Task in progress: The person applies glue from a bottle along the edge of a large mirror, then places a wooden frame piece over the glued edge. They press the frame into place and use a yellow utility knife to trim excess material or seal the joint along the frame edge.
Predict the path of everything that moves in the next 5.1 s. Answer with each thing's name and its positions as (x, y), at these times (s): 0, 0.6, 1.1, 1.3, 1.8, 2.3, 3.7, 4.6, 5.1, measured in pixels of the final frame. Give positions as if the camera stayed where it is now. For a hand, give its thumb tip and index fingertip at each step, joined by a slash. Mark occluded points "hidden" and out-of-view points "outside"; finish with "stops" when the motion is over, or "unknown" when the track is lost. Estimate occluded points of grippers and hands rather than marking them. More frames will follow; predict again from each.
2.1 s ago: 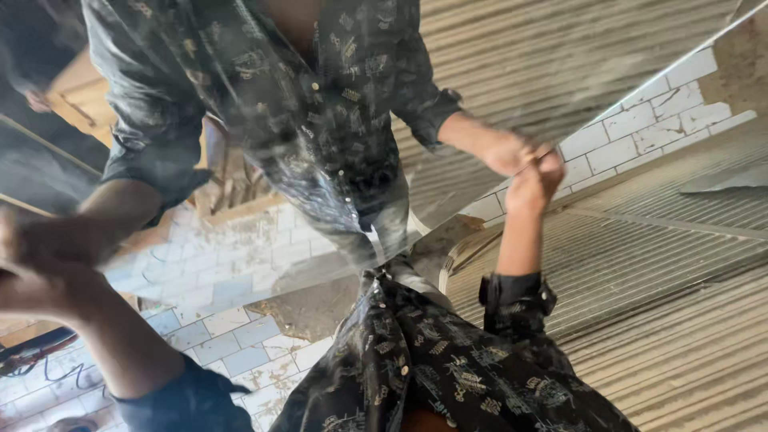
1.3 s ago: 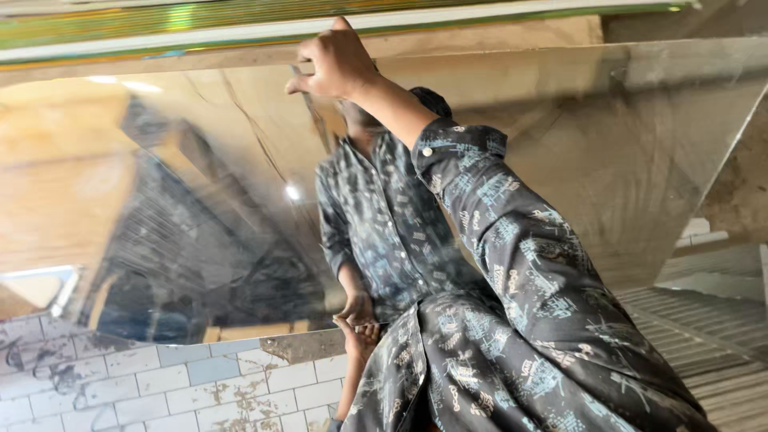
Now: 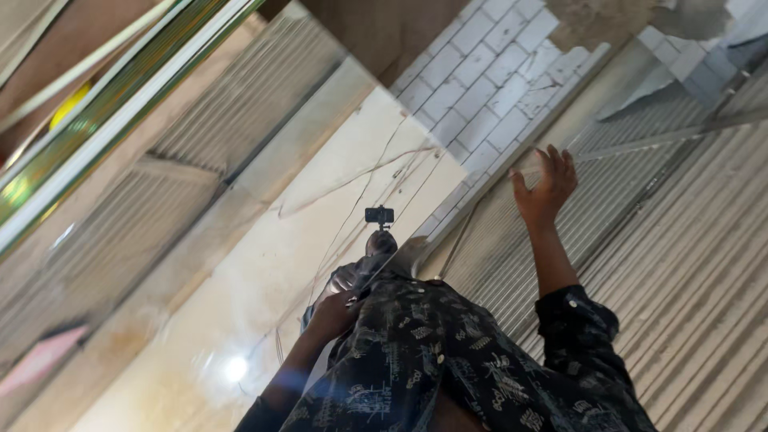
large arched mirror: (222, 270) (263, 184) stops
large wooden board: (354, 30) (354, 30) (354, 30) (354, 30) (354, 30) outside outside outside outside
left hand: (364, 301)/(359, 295) (466, 139)/(451, 126) (431, 36)/(411, 6) outside outside outside outside outside (530, 63)/(525, 79)
right hand: (510, 167)/(536, 148) (547, 39)/(562, 3) outside outside outside outside unknown

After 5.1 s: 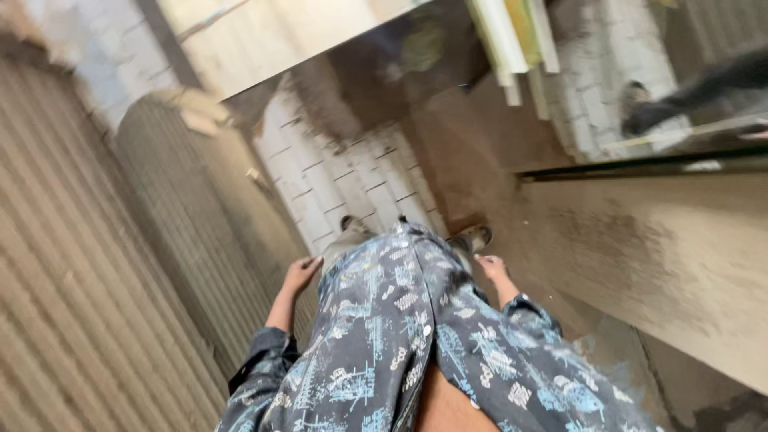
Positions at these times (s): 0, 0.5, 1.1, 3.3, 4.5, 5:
large arched mirror: (282, 34) (282, 34) outside outside stops
glue bottle with red nozzle: hidden hidden hidden outside (416, 52) (412, 56)
left hand: (327, 256)/(322, 253) (220, 213)/(212, 209) (117, 118)/(106, 108) outside unknown
right hand: (464, 245)/(471, 251) (337, 103)/(341, 110) (330, 84)/(330, 93) outside (419, 35)/(430, 54) (412, 44)/(426, 66)

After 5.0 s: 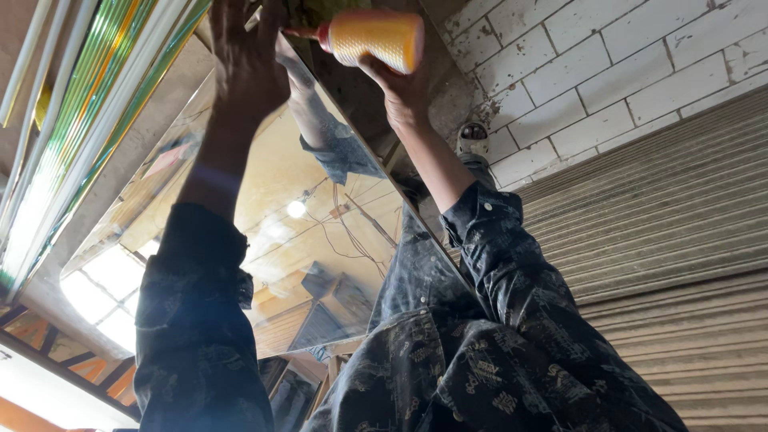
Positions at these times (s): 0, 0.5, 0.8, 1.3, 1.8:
glue bottle with red nozzle: (372, 40) (369, 33) (422, 111) (473, 201) (518, 268)
left hand: (274, 43)/outside (267, 44)/outside (328, 126)/(337, 64) (390, 203)/(409, 170) (433, 259)/(463, 234)
right hand: (354, 46)/(379, 4) (350, 39)/(370, 7) (412, 128)/(433, 85) (464, 221)/(484, 185) (508, 280)/(531, 247)

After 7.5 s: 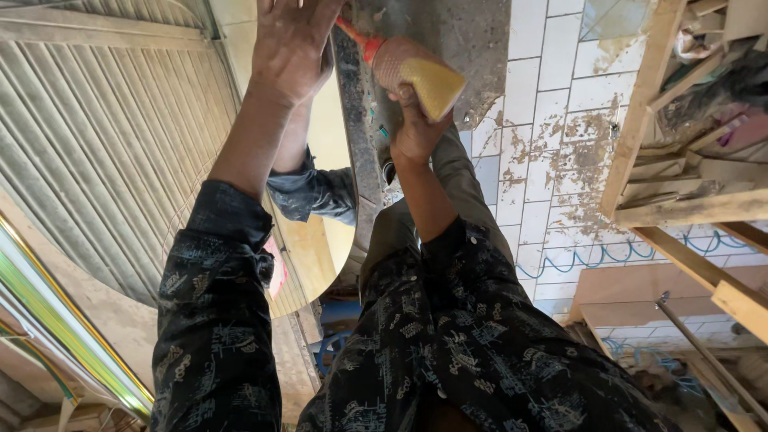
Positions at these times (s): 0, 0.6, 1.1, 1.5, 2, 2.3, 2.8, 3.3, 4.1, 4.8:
glue bottle with red nozzle: (414, 76) (427, 197) (421, 239) (410, 235) (404, 244) (392, 259) (395, 261) (427, 272) (582, 287) (474, 208)
right hand: (404, 74)/(430, 53) (425, 191)/(433, 174) (425, 235)/(423, 221) (416, 229)/(411, 219) (409, 243)/(401, 226) (397, 257)/(389, 241) (395, 252)/(393, 239) (438, 262)/(420, 248) (607, 284)/(581, 251) (489, 156)/(435, 179)

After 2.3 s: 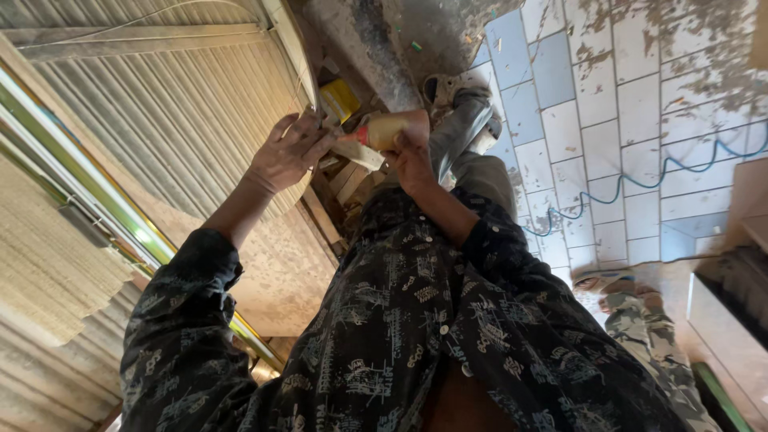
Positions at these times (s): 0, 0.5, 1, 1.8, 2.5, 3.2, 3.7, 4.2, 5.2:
glue bottle with red nozzle: (395, 130) (398, 131) (436, 135) (636, 62) outside (306, 280) (270, 302) (251, 294) hidden
left hand: (321, 147)/(338, 128) (318, 139)/(346, 128) (311, 159)/(337, 153) (313, 158)/(343, 165) outside (305, 258)/(291, 316) (256, 285)/(256, 346) (252, 246)/(253, 308) outside/(107, 23)
right hand: (399, 125)/(394, 115) (395, 119)/(395, 109) (446, 118)/(427, 112) (685, 43)/(632, 11) outside (296, 97)/(324, 118) outside outside unknown

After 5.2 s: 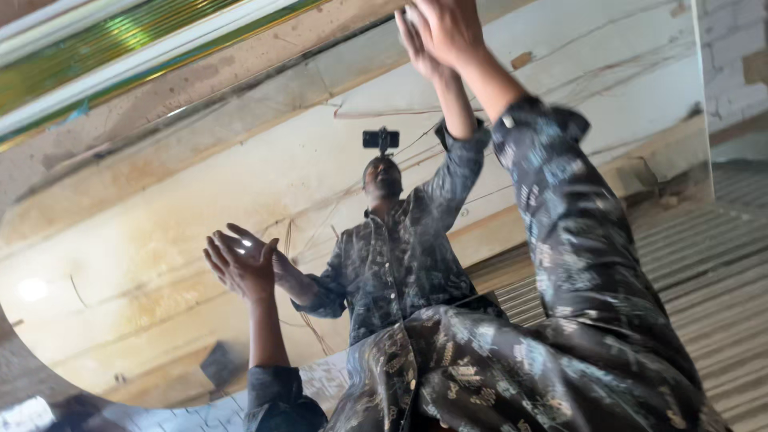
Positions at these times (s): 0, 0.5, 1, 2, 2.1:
yellow utility knife: hidden hidden hidden (575, 282) (559, 279)
left hand: (281, 234)/(210, 228) (274, 244)/(202, 245) (275, 232)/(209, 223) (575, 242)/(593, 224) (598, 260)/(592, 245)

